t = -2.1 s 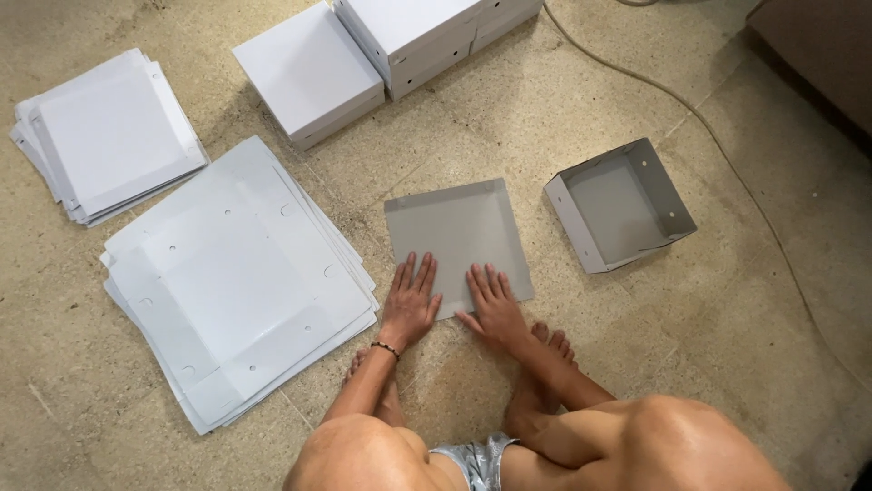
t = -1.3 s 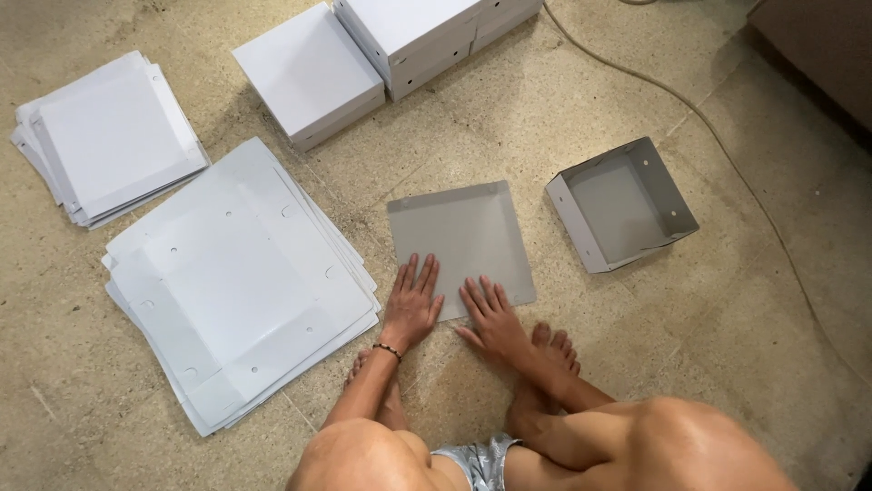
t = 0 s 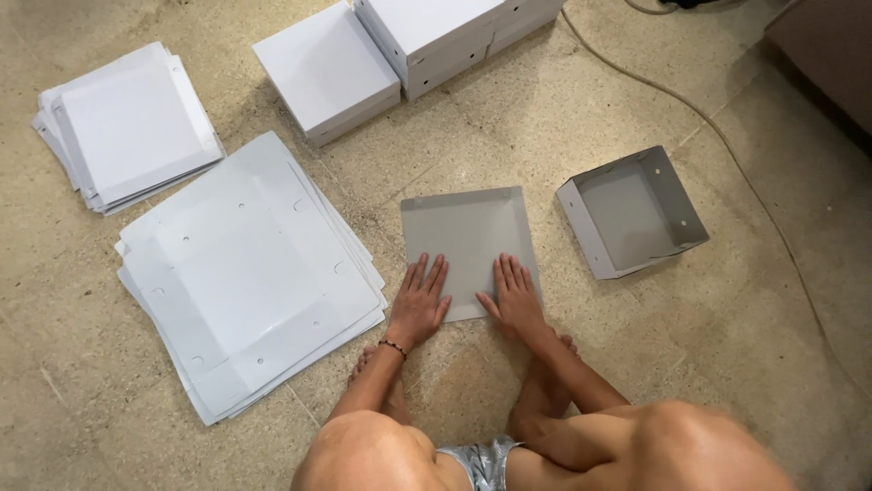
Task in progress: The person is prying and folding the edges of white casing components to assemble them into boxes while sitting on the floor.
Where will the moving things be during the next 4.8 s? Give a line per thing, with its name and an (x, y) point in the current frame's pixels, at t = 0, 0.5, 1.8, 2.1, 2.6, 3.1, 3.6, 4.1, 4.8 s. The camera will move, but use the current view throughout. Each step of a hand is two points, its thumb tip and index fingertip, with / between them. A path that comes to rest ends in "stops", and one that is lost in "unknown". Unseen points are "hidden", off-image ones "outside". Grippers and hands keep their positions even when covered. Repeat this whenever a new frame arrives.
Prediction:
grey and white cardboard box lid: (470, 255) (470, 255) (470, 255) (470, 255) (465, 254) (471, 255) (471, 257) (464, 259) (466, 236)
left hand: (451, 296)/(447, 264) (452, 295)/(447, 264) (451, 297)/(447, 266) (451, 298)/(447, 266) (450, 298)/(446, 265) (421, 294)/(405, 262) (415, 277)/(407, 245) (443, 344)/(452, 288) (427, 305)/(420, 299)
right hand: (477, 296)/(496, 262) (475, 312)/(486, 276) (478, 286)/(489, 254) (489, 263)/(505, 231) (491, 271)/(503, 237) (554, 282)/(567, 254) (515, 312)/(517, 312) (517, 305)/(518, 268) (527, 287)/(522, 281)

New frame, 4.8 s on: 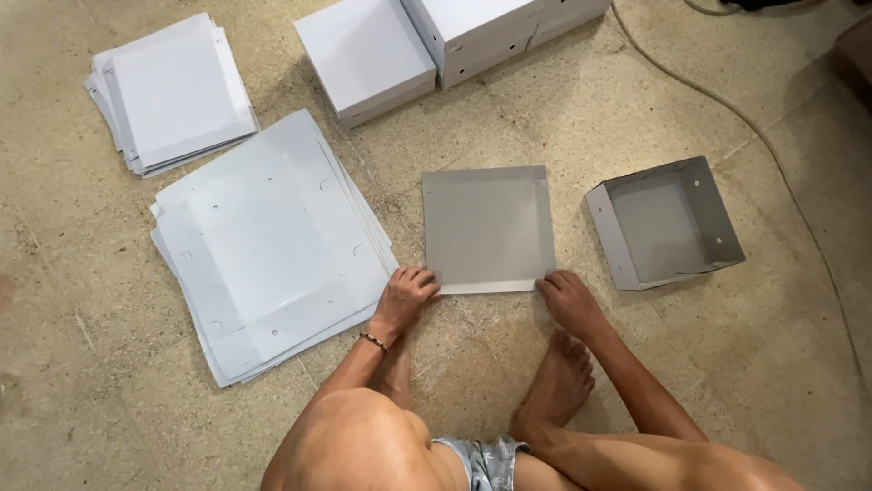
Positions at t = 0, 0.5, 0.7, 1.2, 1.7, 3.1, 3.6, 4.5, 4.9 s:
left hand: (441, 295)/(435, 288) (453, 292)/(442, 287) (451, 284)/(442, 284) (451, 280)/(445, 269) (475, 286)/(458, 283) (488, 284)/(456, 267) (465, 279)/(451, 272) (464, 276)/(454, 273) (476, 267)/(459, 250)
right hand: (544, 290)/(539, 283) (542, 285)/(541, 283) (542, 284)/(546, 279) (540, 276)/(556, 273) (512, 281)/(540, 279) (506, 278)/(538, 271) (519, 277)/(542, 275) (522, 280)/(528, 260) (478, 313)/(480, 295)

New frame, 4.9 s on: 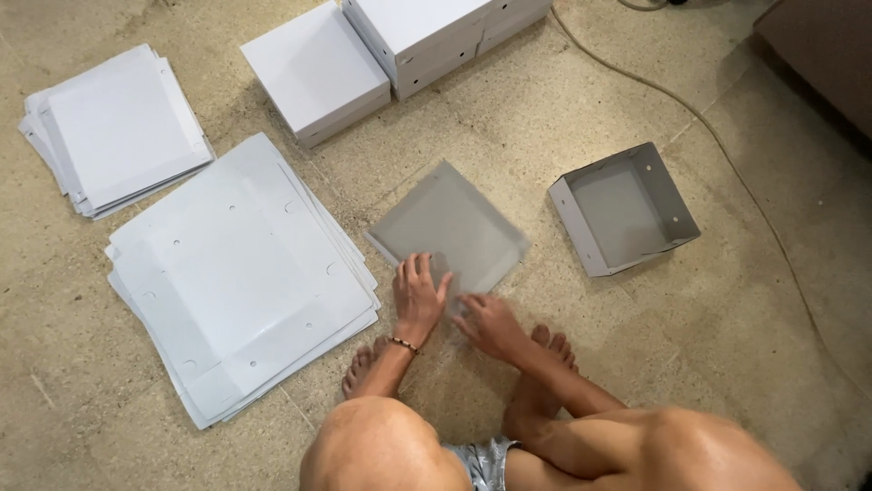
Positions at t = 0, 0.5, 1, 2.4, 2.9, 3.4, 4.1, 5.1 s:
grey and white cardboard box lid: (448, 236) (486, 255) (460, 259) (461, 249) (455, 246) (461, 248) (460, 248) (454, 251)
left hand: (449, 272)/(430, 257) (441, 279)/(448, 252) (431, 328)/(432, 291) (429, 297)/(430, 292) (447, 292)/(425, 287) (463, 294)/(429, 283) (448, 292)/(425, 289) (440, 292)/(420, 289)
right hand: (455, 319)/(456, 300) (483, 307)/(485, 279) (508, 331)/(503, 285) (506, 286)/(511, 284) (481, 290)/(503, 280) (472, 292)/(506, 281) (470, 291)/(506, 282) (478, 295)/(505, 289)

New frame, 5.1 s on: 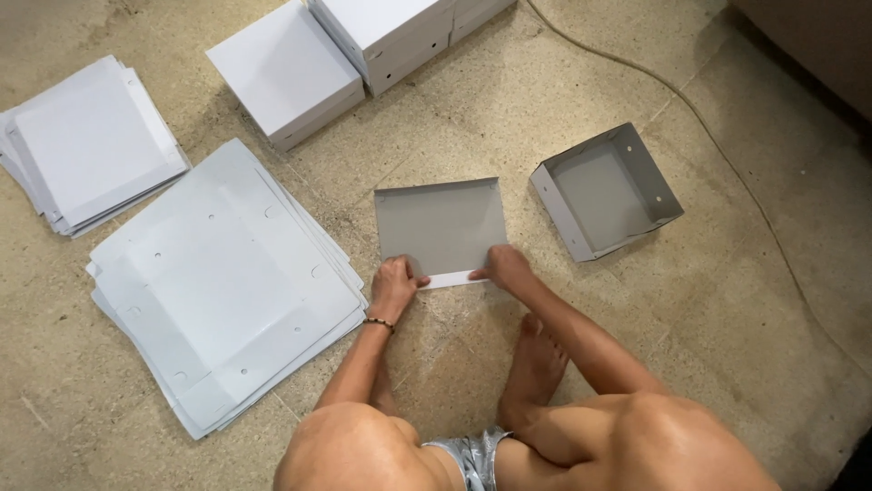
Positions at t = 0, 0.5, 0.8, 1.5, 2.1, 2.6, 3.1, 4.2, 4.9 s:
left hand: (430, 279)/(410, 277) (460, 281)/(418, 267) (426, 279)/(412, 277) (431, 278)/(411, 276) (408, 302)/(390, 293) (408, 304)/(408, 295) (410, 301)/(406, 298) (458, 293)/(418, 286) (428, 296)/(412, 290)
right hand: (469, 279)/(495, 271) (461, 278)/(502, 270) (482, 276)/(504, 269) (479, 278)/(503, 271) (486, 293)/(503, 284) (491, 295)/(494, 282) (495, 287)/(496, 286) (461, 294)/(491, 291) (477, 290)/(497, 284)

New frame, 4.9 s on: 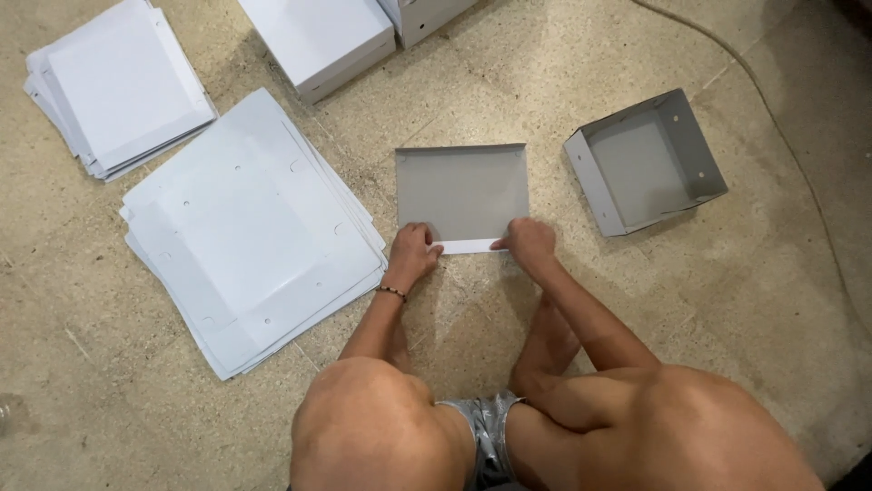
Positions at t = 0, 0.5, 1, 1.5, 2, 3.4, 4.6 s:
grey and white cardboard box lid: (462, 202) (461, 200) (462, 203) (461, 203) (458, 202) (469, 193) (474, 223)
left hand: (444, 250)/(429, 244) (440, 249)/(424, 242) (465, 250)/(427, 234) (458, 244)/(425, 241) (440, 243)/(420, 242) (461, 241)/(432, 221) (437, 289)/(432, 289)
right hand: (494, 247)/(516, 243) (495, 245)/(517, 246) (473, 252)/(511, 249) (480, 249)/(513, 245) (492, 245)/(515, 246) (454, 272)/(459, 255) (553, 235)/(563, 226)

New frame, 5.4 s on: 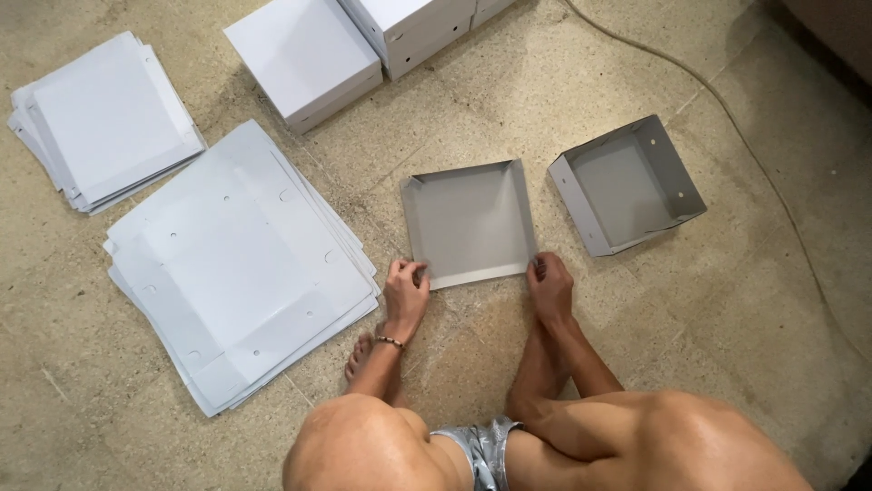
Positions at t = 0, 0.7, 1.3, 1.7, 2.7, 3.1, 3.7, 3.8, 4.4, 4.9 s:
grey and white cardboard box lid: (469, 225) (455, 230) (449, 239) (449, 242) (455, 241) (453, 240) (453, 239) (453, 239) (456, 229) (460, 232)
left hand: (424, 276)/(424, 268) (417, 285)/(414, 275) (417, 301)/(416, 284) (419, 297)/(416, 289) (424, 299)/(419, 280) (422, 302)/(429, 290) (423, 297)/(424, 296) (423, 293)/(425, 290) (430, 283)/(430, 276) (473, 276)/(431, 272)
right hand: (532, 265)/(536, 260) (519, 270)/(521, 263) (517, 273)/(518, 266) (514, 279)/(512, 278) (509, 287)/(505, 286) (515, 294)/(507, 284) (510, 273)/(507, 275) (507, 273)/(507, 269) (510, 258)/(515, 258) (475, 276)/(509, 266)

